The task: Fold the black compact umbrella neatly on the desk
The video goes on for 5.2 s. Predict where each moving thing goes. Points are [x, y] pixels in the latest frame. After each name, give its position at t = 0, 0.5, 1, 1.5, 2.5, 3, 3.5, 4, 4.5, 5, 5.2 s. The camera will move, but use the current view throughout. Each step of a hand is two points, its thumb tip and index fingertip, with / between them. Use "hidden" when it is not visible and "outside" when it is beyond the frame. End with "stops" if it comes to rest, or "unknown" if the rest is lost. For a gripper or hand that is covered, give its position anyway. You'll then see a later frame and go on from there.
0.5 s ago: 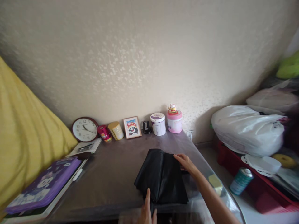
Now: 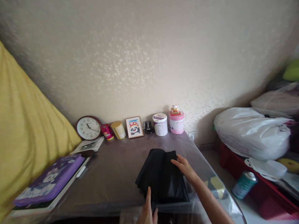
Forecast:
left hand: [151, 208]/[148, 189] [151, 208]/[148, 190] [151, 208]/[142, 188] [151, 208]/[149, 187] [151, 207]/[146, 190] [152, 207]/[145, 188] stops
right hand: [171, 160]/[171, 158] [154, 155]/[155, 151] [153, 160]/[152, 154] [152, 163]/[148, 159] [143, 183]/[139, 184] [152, 160]/[149, 159] [176, 155]/[173, 154] [171, 167]/[170, 169] [166, 185]/[166, 189] [180, 162]/[177, 161] [179, 162]/[177, 162]

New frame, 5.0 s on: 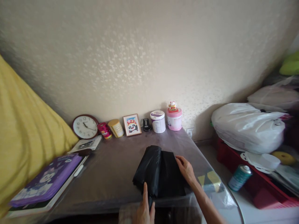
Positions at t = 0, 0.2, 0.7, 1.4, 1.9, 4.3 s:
black compact umbrella: [155, 173] [155, 173] [155, 173] [153, 173] [152, 174] [122, 171]
left hand: [149, 202]/[145, 185] [149, 202]/[145, 185] [150, 202]/[146, 184] [150, 203]/[144, 183] [150, 202]/[140, 182] [120, 196]/[121, 175]
right hand: [177, 158]/[175, 157] [177, 158]/[174, 158] [172, 159]/[172, 157] [153, 156]/[155, 148] [149, 162]/[145, 156] [136, 157]/[137, 151]

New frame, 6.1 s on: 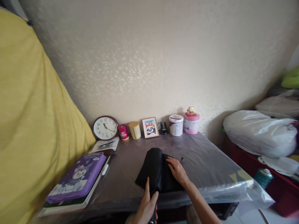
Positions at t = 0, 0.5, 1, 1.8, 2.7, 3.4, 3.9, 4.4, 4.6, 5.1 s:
left hand: [156, 189]/[147, 179] [155, 189]/[146, 180] [154, 190]/[146, 180] [156, 192]/[146, 180] [155, 192]/[147, 178] [160, 195]/[150, 182] [158, 196]/[147, 183] [159, 199]/[150, 180] [158, 199]/[150, 180] [159, 195]/[150, 180]
right hand: [170, 165]/[166, 161] [166, 195]/[162, 193] [176, 164]/[175, 161] [174, 163]/[175, 161] [171, 156]/[172, 162] [161, 154]/[161, 155] [156, 159]/[155, 157] [155, 163]/[152, 163] [154, 168]/[153, 171] [168, 153]/[165, 153]

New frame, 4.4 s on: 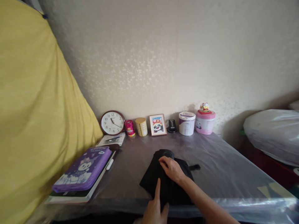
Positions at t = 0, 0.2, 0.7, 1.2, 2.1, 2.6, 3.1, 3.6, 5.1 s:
left hand: [167, 205]/[157, 181] [165, 204]/[157, 181] [167, 201]/[156, 181] [162, 196]/[152, 181] [165, 199]/[154, 182] stops
right hand: [163, 163]/[159, 162] [162, 169]/[161, 172] [178, 153]/[174, 153] [178, 181]/[172, 181] [187, 163]/[185, 165] [184, 163]/[183, 162] [180, 161]/[179, 164] [166, 156]/[166, 154] [161, 164]/[158, 166]

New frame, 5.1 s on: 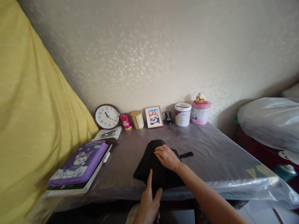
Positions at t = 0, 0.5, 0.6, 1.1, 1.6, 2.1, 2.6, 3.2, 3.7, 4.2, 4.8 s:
right hand: [157, 155]/[154, 156] [162, 152]/[166, 150] unknown

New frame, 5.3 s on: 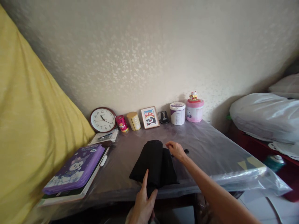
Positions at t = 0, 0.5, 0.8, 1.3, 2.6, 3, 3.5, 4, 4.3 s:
right hand: [170, 146]/[165, 145] [172, 152]/[169, 152] [169, 152]/[168, 156] [166, 156]/[167, 159] [166, 157]/[162, 156] [167, 158]/[161, 151] [165, 149]/[164, 146] [164, 150]/[163, 153] [166, 145]/[165, 149]

